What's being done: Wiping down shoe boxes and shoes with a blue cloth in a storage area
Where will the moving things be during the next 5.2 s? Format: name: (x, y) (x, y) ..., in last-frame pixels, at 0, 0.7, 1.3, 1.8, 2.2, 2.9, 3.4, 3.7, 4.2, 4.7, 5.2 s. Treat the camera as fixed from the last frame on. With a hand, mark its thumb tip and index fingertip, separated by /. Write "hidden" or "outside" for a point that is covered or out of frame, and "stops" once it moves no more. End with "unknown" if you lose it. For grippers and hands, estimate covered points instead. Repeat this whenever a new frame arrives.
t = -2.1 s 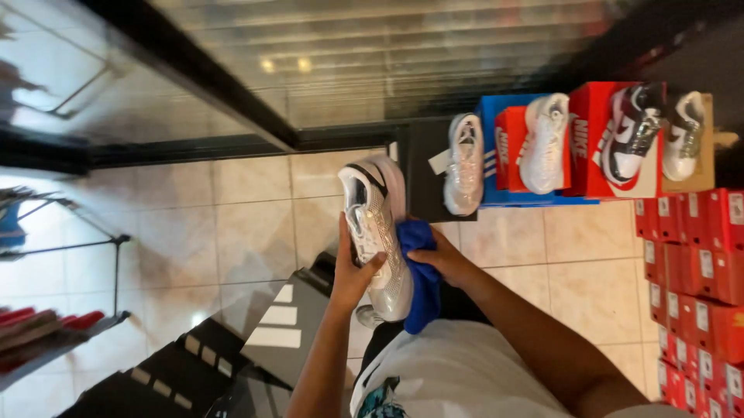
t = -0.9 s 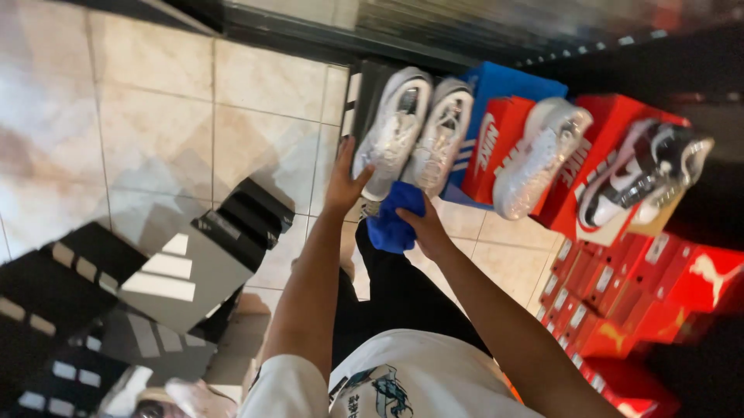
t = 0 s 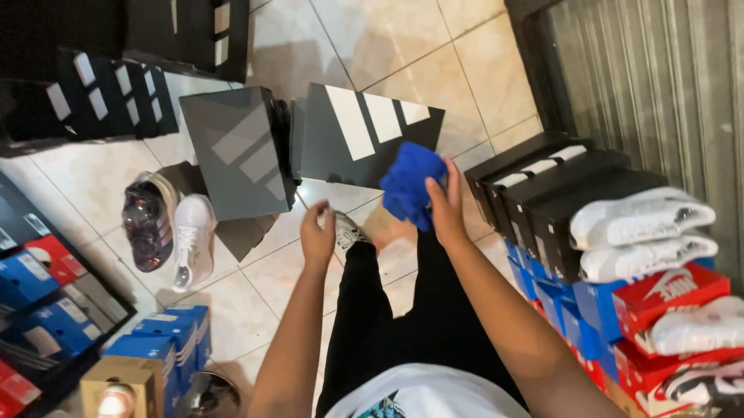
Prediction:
blue cloth: (412, 185) (352, 93) (330, 92) (441, 110) (433, 201) (330, 195) (277, 199) (306, 126) (301, 140) (350, 147) (416, 110)
large black Adidas shoe box: (367, 137) (378, 139) (363, 136) (372, 130) (370, 129) (357, 119) (345, 115) (356, 117) (360, 114) (334, 130) (330, 133)
left hand: (332, 209)/(327, 201) (305, 140)/(304, 139) (323, 133)/(301, 139) (323, 138)/(303, 142) (322, 134)/(303, 139) (313, 134)/(296, 136) (281, 198)/(266, 185) (289, 112)/(297, 131) (296, 128)/(290, 139) (337, 166)/(347, 168) (275, 112)/(264, 115)
right hand: (421, 179)/(447, 156) (335, 130)/(325, 101) (320, 76)/(321, 74) (449, 107)/(451, 114) (443, 185)/(438, 179) (344, 186)/(349, 186) (352, 182)/(346, 158) (368, 170)/(365, 121) (366, 176)/(362, 127) (371, 160)/(375, 103) (402, 108)/(408, 83)

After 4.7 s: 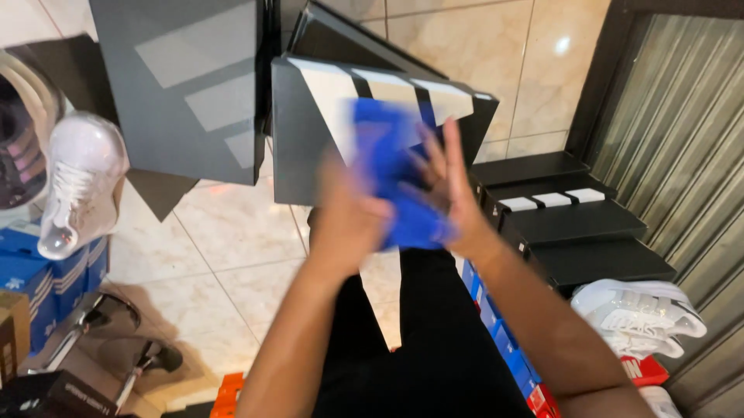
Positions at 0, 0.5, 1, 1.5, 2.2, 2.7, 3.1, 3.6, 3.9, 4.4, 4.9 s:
blue cloth: (393, 172) (504, 142) (478, 232) (517, 207) (502, 169) (640, 270) (325, 250) (294, 221) (309, 294) (389, 309) (448, 248)
large black Adidas shoe box: (378, 134) (365, 128) (364, 123) (379, 126) (403, 128) (358, 176) (336, 189) (320, 201) (316, 200) (324, 193) (393, 145)
left hand: (366, 198)/(377, 199) (284, 63)/(260, 49) (278, 190)/(237, 170) (297, 147)/(275, 113) (369, 41)/(353, 47) (280, 251)/(261, 261) (236, 298)/(198, 253) (225, 307)/(202, 264) (215, 305)/(196, 263) (231, 281)/(197, 242) (351, 106)/(322, 56)
right hand: (426, 217)/(458, 116) (486, 131)/(509, 93) (480, 189)/(489, 166) (538, 206)/(535, 193) (532, 159)/(515, 150) (661, 233)/(637, 230) (381, 243)/(336, 198) (321, 264)/(310, 224) (315, 320)/(316, 292) (427, 325)/(407, 306) (442, 230)/(451, 187)

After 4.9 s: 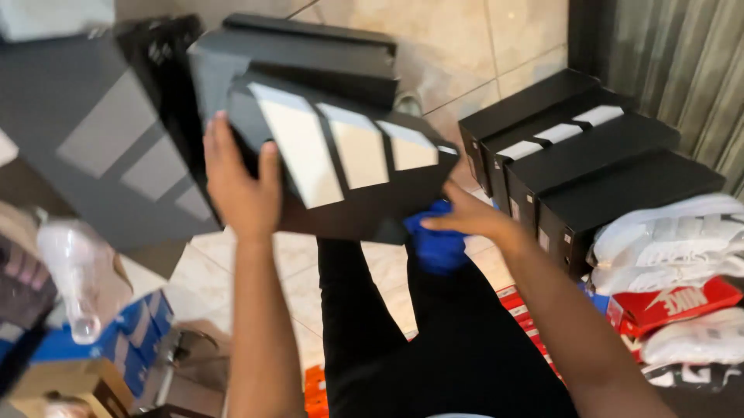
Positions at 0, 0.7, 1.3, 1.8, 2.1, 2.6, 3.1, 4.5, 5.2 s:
blue cloth: (437, 238) (557, 210) (517, 243) (319, 187) (312, 109) (360, 121) (269, 100) (337, 193) (372, 194)
large black Adidas shoe box: (343, 157) (462, 154) (387, 213) (75, 169) (40, 174) (18, 174) stops
black Adidas shoe box: (291, 72) (291, 72) (291, 72) (291, 72) (291, 72) (291, 72) (302, 95) (303, 111) (317, 103)
left hand: (271, 146)/(218, 113) (402, 175)/(347, 128) (298, 262)/(272, 222) (33, 292)/(62, 261) (38, 292)/(60, 261) (264, 138)/(203, 113) (255, 120)/(203, 106) (277, 126)/(202, 107) (270, 136)/(212, 119)
right hand: (423, 224)/(426, 171) (546, 204)/(535, 166) (504, 235)/(482, 184) (332, 156)/(323, 144) (311, 151)/(313, 114) (363, 156)/(343, 124) (267, 128)/(248, 105) (361, 183)/(355, 172) (389, 168)/(378, 176)

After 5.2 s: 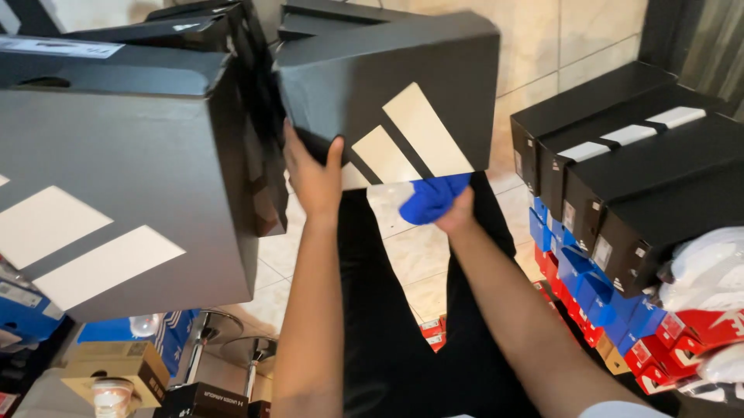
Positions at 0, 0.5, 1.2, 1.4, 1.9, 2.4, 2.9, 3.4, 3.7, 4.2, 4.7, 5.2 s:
blue cloth: (432, 199) (474, 147) (355, 44) (429, 24) (387, 100) (392, 25) (419, 39) (515, 203) (453, 168) (556, 152) (592, 106) (638, 70)
black Adidas shoe box: (389, 104) (395, 97) (451, 88) (430, 86) (424, 81) (441, 77) (472, 76) (456, 95) (428, 96) (559, 79) (589, 54) (602, 37)
left hand: (345, 140)/(287, 121) (411, 205)/(370, 137) (329, 15)/outside (334, 18)/outside (334, 24)/outside (350, 17)/outside (357, 87)/(378, 25) (406, 155)/(402, 105) (391, 118)/(367, 54) (524, 103)/(521, 35) (571, 35)/outside (548, 29)/outside
right hand: (453, 172)/(440, 180) (536, 143)/(533, 130) (363, 65)/(394, 42) (406, 8)/outside (398, 114)/(402, 107) (384, 48)/(401, 39) (418, 87)/(423, 63) (512, 207)/(503, 195) (458, 155)/(451, 136) (569, 130)/(557, 129) (614, 89)/(590, 89) (610, 71)/(644, 60)

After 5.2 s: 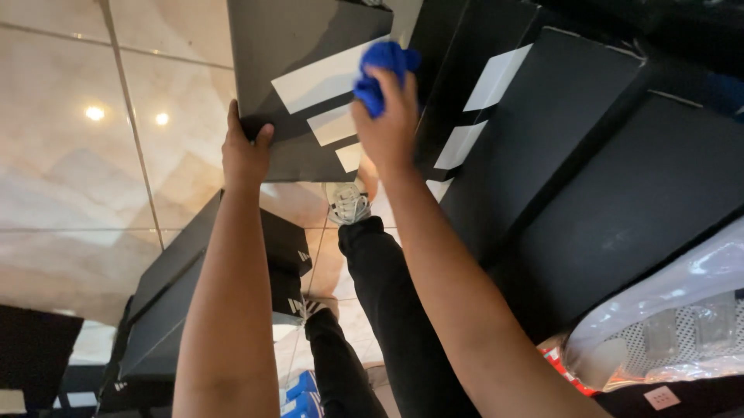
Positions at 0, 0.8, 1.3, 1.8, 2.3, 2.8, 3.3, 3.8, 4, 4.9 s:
blue cloth: (386, 72) (388, 87) (322, 209) (206, 311) (152, 335) (178, 276) (256, 315) (232, 233) (320, 238) (264, 360)
black Adidas shoe box: (314, 87) (358, 76) (355, 59) stops
black Adidas shoe box: (186, 313) (186, 313) (186, 313) (226, 296) (211, 314) (214, 311) (215, 305) (223, 306) (222, 304) (191, 352)
left hand: (270, 128)/(233, 102) (315, 105)/(284, 72) (242, 302)/(227, 291) (227, 329)/(192, 358) (205, 356)/(189, 360) (218, 336)/(189, 361) (214, 344)/(189, 355) (214, 338)/(190, 351) (218, 337)/(193, 350) (238, 390)/(218, 381)
right hand: (362, 103)/(371, 70) (356, 117)/(364, 74) (342, 186)/(337, 177) (217, 339)/(202, 330) (161, 343)/(135, 338) (166, 293)/(177, 260) (285, 342)/(269, 343) (226, 249)/(246, 216) (310, 243)/(315, 229) (271, 367)/(274, 351)

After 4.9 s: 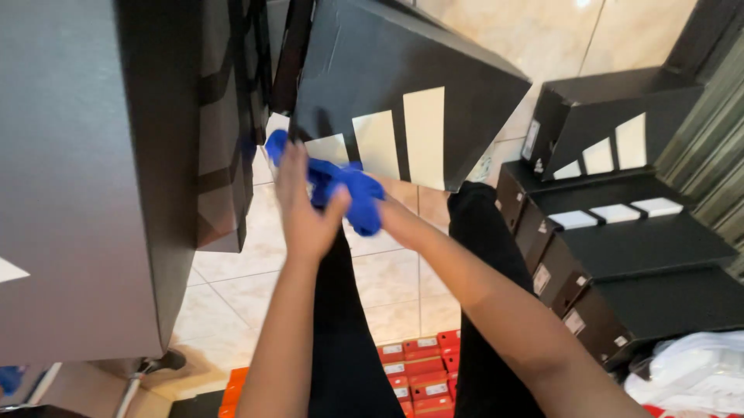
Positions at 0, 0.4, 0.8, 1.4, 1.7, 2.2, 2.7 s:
blue cloth: (337, 188) (291, 121) (317, 26) (309, 156) (345, 161) (380, 171) (417, 124)
black Adidas shoe box: (407, 99) (402, 103) (407, 96) (400, 103) (418, 117) (403, 129) (489, 136)
left hand: (350, 183)/(311, 146) (278, 130)/(264, 123) (295, 7)/outside (291, 158)/(295, 150) (322, 152)/(341, 145) (376, 167)/(359, 171) (412, 140)/(393, 129)
right hand: (360, 201)/(347, 192) (447, 123)/(503, 59) (444, 130)/(503, 64) (451, 125)/(496, 79) (452, 116)/(468, 70) (455, 131)/(478, 90) (573, 254)/(584, 165)

